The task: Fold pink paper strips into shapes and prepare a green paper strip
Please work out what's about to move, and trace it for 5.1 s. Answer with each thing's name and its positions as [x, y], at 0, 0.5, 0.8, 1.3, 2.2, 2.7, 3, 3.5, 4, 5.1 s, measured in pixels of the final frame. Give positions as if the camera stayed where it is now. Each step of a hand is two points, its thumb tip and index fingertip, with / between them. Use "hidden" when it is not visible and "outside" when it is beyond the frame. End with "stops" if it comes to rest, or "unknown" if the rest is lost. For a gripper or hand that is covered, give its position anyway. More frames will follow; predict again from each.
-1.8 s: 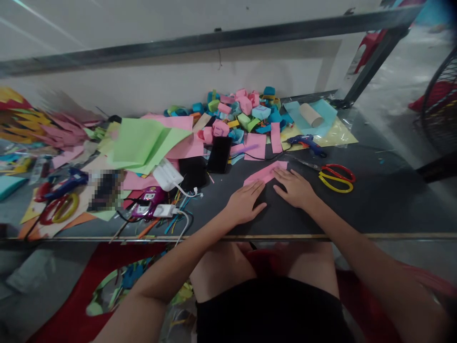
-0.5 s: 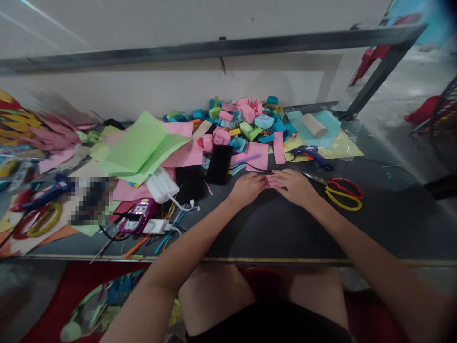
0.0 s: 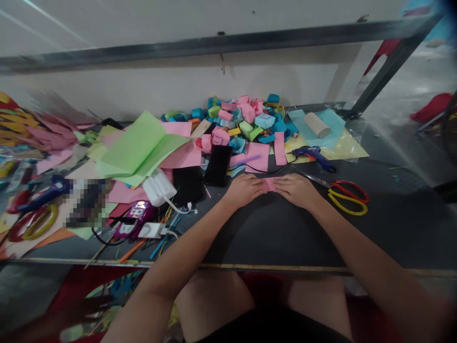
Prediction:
long folded pink paper strip: [268, 185] [268, 184] [269, 185] [270, 185] [269, 184] [271, 187] [271, 181] [267, 190] [268, 195] [265, 192]
left hand: [265, 190]/[265, 188] [262, 190]/[262, 187] [261, 182]/[258, 185] [262, 193]/[263, 182] [267, 201]/[243, 181] [264, 187]/[263, 184] [262, 168]/[254, 159] [268, 171]/[266, 174] [264, 165]/[259, 176] [267, 167]/[256, 178]
right hand: [275, 188]/[268, 188] [276, 188]/[269, 188] [276, 182]/[272, 181] [276, 186]/[266, 181] [285, 190]/[284, 178] [271, 190]/[272, 181] [262, 176]/[269, 182] stops

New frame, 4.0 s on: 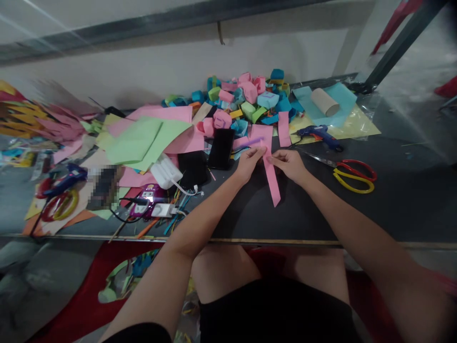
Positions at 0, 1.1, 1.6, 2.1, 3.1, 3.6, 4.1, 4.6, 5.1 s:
long folded pink paper strip: [271, 175] [268, 173] [268, 174] [269, 172] [276, 174] [277, 176] [278, 175] [281, 177] [270, 170]
left hand: [267, 146]/[262, 158] [270, 147]/[260, 159] [271, 147]/[260, 160] [269, 151]/[265, 148] [262, 146]/[262, 148] unknown

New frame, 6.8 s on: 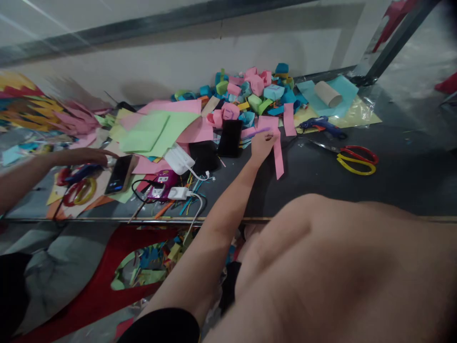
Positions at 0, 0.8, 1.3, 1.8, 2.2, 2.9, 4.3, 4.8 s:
left hand: [278, 135]/[276, 138] [278, 137]/[279, 140] [273, 132]/[273, 133] [270, 130]/[270, 132] [275, 129]/[273, 137] [281, 136]/[277, 140] [284, 135]/[278, 144] [283, 132]/[277, 145]

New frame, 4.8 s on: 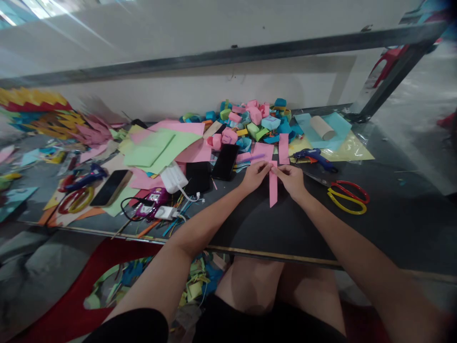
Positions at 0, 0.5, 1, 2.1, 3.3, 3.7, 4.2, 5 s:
long folded pink paper strip: [273, 184] [275, 185] [276, 185] [276, 188] [277, 187] [285, 177] [286, 180] [276, 174]
left hand: [273, 163]/[269, 172] [274, 163]/[267, 175] [281, 171]/[269, 182] [282, 176]/[268, 184] [278, 170]/[275, 180] [278, 179]/[285, 179] [278, 187]/[282, 189] [273, 179]/[278, 181]
right hand: [271, 168]/[273, 172] [271, 167]/[273, 168] [276, 164]/[279, 172] [273, 165]/[273, 169] [278, 162]/[277, 168] [297, 155]/[291, 161] [293, 155]/[289, 161] [279, 164]/[278, 167]

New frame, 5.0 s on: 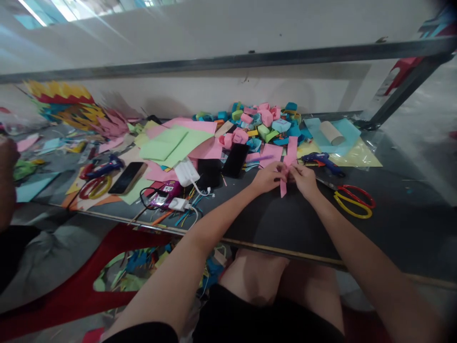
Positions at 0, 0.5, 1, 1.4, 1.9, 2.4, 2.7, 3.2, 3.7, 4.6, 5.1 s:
long folded pink paper strip: [284, 175] [289, 174] [291, 170] [289, 168] [290, 172] [290, 169] [290, 166] [290, 165] [293, 163] [285, 165] [285, 167]
left hand: [280, 180]/[285, 182] [286, 183]/[288, 177] [290, 182]/[288, 180] [287, 178]/[283, 178] [288, 180]/[287, 179] [285, 177]/[287, 176] [286, 175]/[285, 175] [286, 178]/[282, 178] [280, 172]/[283, 170] [283, 172]/[281, 173] [283, 171]/[284, 173]
right hand: [289, 165]/[287, 169] [288, 165]/[289, 170] [293, 162]/[292, 167] [289, 164]/[292, 167] [287, 164]/[290, 176] [286, 164]/[288, 177] [285, 165]/[288, 178] [281, 168]/[285, 181] [286, 166]/[284, 172] [282, 165]/[283, 172] [284, 165]/[286, 175]

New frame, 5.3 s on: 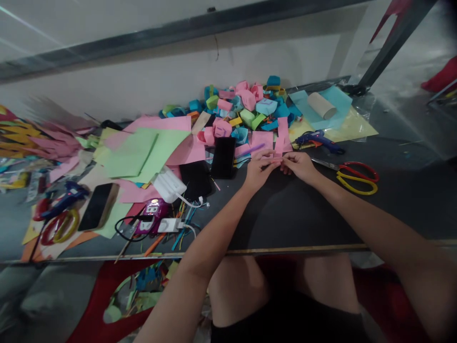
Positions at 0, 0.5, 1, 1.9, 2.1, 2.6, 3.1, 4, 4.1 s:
long folded pink paper strip: [278, 158] [280, 162] [276, 165] [276, 166] [275, 166] [278, 151] [275, 161] [268, 164] [267, 164]
left hand: [279, 163]/[282, 161] [278, 164]/[279, 162] [280, 169]/[281, 170] [279, 165]/[276, 161] [278, 166]/[274, 163] [272, 158]/[265, 146] [276, 159]/[271, 171] [267, 155]/[263, 156] [264, 154]/[260, 156]
right hand: [277, 159]/[282, 166] [281, 161]/[285, 167] [276, 163]/[278, 166] [275, 166]/[274, 164] [276, 171]/[271, 163] [276, 156]/[279, 158] [276, 167]/[278, 169] [276, 172]/[273, 177] [275, 174]/[271, 178]

